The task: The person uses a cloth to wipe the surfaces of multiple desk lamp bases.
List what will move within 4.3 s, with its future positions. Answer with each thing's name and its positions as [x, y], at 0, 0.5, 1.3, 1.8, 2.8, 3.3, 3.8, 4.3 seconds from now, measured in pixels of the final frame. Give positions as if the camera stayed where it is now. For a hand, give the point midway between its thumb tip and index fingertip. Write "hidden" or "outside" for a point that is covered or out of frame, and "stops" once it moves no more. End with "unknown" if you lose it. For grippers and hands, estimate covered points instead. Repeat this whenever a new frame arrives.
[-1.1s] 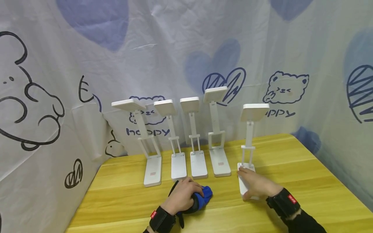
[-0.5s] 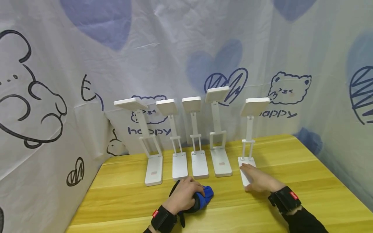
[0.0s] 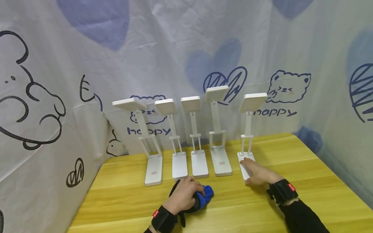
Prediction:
white folding desk lamp: [248, 131] [245, 126] [243, 125] stops
blue and black cloth: [199, 199] [200, 199] [200, 200] [207, 196] [209, 201] stops
left hand: [198, 191] [198, 191] [199, 191] [206, 183] [203, 187] [189, 182] [197, 189] [202, 193]
right hand: [239, 169] [237, 162] [233, 159] [223, 167] [217, 195] [218, 204] [211, 193] [213, 194]

